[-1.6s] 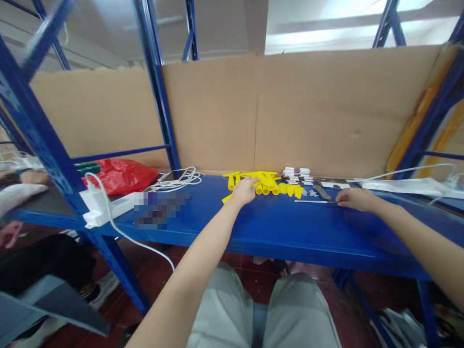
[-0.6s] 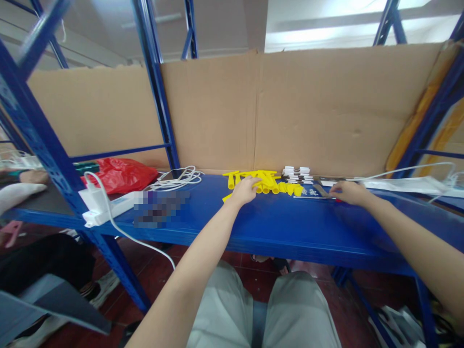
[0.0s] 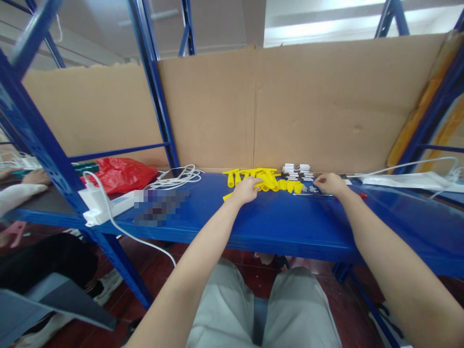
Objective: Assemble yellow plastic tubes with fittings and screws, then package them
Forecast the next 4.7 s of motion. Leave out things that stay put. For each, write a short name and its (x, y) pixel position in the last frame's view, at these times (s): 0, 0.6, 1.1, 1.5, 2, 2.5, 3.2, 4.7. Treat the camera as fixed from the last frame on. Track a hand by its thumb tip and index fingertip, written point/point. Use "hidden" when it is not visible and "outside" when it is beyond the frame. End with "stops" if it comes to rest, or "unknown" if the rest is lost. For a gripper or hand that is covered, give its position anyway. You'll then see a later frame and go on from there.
yellow plastic scraper handle: (240, 191) (242, 192) (243, 192) (243, 193) (250, 194) (250, 193) (252, 195) (258, 198)
flat metal scraper blade: hidden hidden hidden (327, 181) (274, 183) (276, 187) (279, 188) (290, 196)
left hand: (257, 188)/(263, 182) (259, 189)/(266, 184) (259, 189)/(266, 184) (260, 189)/(267, 184) (264, 191)/(270, 185) (263, 192)/(272, 185) (264, 194)/(277, 189) (270, 197)/(288, 191)
right hand: (315, 183)/(314, 186) (314, 185)/(326, 188) (313, 185)/(325, 186) (316, 181)/(324, 184) (281, 187)/(286, 190) (279, 198)/(283, 200) (279, 199)/(283, 200) (280, 180)/(287, 187)

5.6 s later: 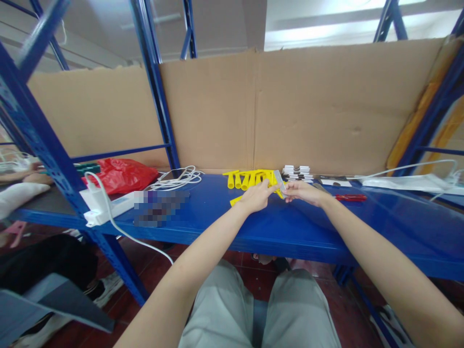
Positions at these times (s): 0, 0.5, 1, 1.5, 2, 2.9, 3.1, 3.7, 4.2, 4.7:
flat metal scraper blade: (281, 184) (282, 185) (283, 187) (285, 190) (285, 193) (278, 187) (277, 186) (276, 183) (277, 185) (279, 189)
left hand: (264, 193)/(282, 183) (266, 193)/(280, 187) (272, 194)/(282, 188) (273, 196)/(283, 190) (273, 198)/(283, 193) (268, 194)/(277, 187) (268, 193)/(276, 185) (267, 190)/(274, 182) (268, 190)/(275, 183) (270, 193)/(277, 187)

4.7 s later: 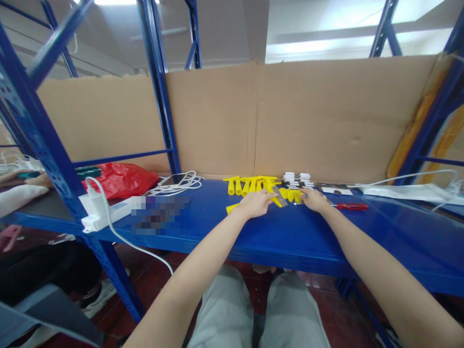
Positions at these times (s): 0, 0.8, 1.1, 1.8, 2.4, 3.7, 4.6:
yellow plastic clamp plate: hidden hidden hidden hidden (299, 196) (301, 198) (289, 193)
right hand: (300, 194)/(297, 189) (294, 197)/(300, 196) (296, 197)/(302, 195) (299, 197)/(303, 196) (309, 189)/(311, 191) (299, 196)/(291, 194) (284, 187)/(289, 191)

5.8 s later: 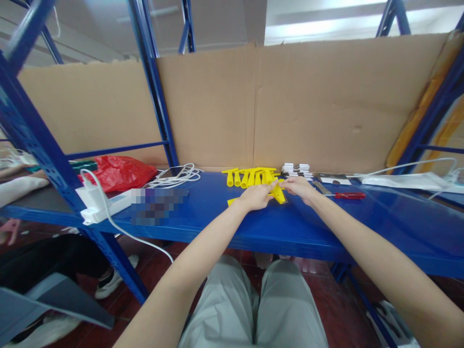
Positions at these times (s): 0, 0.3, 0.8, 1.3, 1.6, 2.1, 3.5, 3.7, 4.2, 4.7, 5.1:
left hand: (272, 196)/(279, 181) (272, 195)/(278, 187) (271, 193)/(275, 184) (272, 195)/(280, 188) (273, 198)/(280, 188) (273, 196)/(280, 186) (275, 197)/(282, 190) (274, 197)/(281, 191) (276, 200)/(283, 193) stops
right hand: (277, 184)/(284, 188) (275, 183)/(286, 187) (278, 189)/(288, 191) (277, 195)/(286, 194) (275, 196)/(285, 195) (280, 199)/(286, 196) (311, 190)/(303, 189) (309, 190)/(304, 192) (305, 189)/(307, 192) (287, 181)/(288, 184) (282, 185)/(281, 189)

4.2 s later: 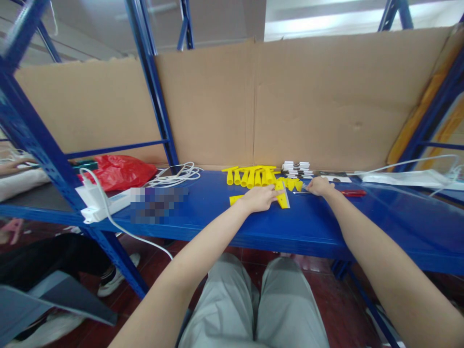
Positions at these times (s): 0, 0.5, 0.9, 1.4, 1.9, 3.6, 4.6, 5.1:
yellow plastic scraper handle: (256, 199) (256, 199) (256, 199) (256, 199) (257, 198) (254, 178) (256, 205) (256, 205)
yellow plastic clamp plate: (282, 195) (283, 195) (283, 197) (284, 198) (284, 197) (270, 157) (269, 184) (269, 184)
left hand: (276, 198)/(283, 191) (276, 198)/(284, 192) (277, 199)/(283, 194) (277, 200)/(283, 195) (277, 199)/(284, 194) (272, 164)/(266, 171) (275, 191)/(274, 191) (273, 191)/(275, 191)
right hand: (306, 187)/(307, 190) (287, 179)/(288, 182) (282, 183)/(281, 187) (282, 184)/(282, 188) (281, 184)/(279, 180) (316, 189)/(312, 191) (312, 189)/(311, 191) (279, 185)/(280, 187)

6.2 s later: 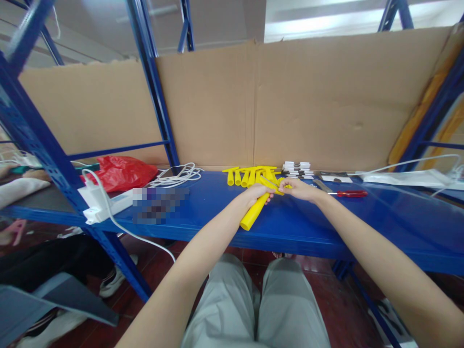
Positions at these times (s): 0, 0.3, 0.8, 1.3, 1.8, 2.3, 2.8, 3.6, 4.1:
yellow plastic scraper handle: (257, 207) (257, 206) (257, 206) (258, 204) (239, 200) (233, 202) stops
red-handled screwdriver: (340, 193) (340, 193) (340, 193) (340, 193) (340, 193) (336, 193) (337, 195) (294, 178) (294, 179)
yellow plastic clamp plate: (270, 185) (271, 184) (271, 181) (270, 178) (252, 174) (244, 176) (247, 174) (244, 172) (243, 172)
left hand: (274, 192)/(276, 190) (277, 192)/(275, 191) (279, 188)/(277, 188) (277, 182)/(277, 183) (255, 185)/(256, 184) (247, 186)/(248, 184) (248, 183)/(248, 185) (245, 181)/(245, 184) (244, 181)/(245, 184)
right hand: (280, 190)/(282, 192) (280, 190)/(280, 192) (278, 187)/(278, 185) (280, 179)/(279, 181) (322, 164)/(318, 166) (336, 195)/(336, 194) (337, 193)/(339, 194) (297, 182)/(294, 182) (297, 183)/(294, 182)

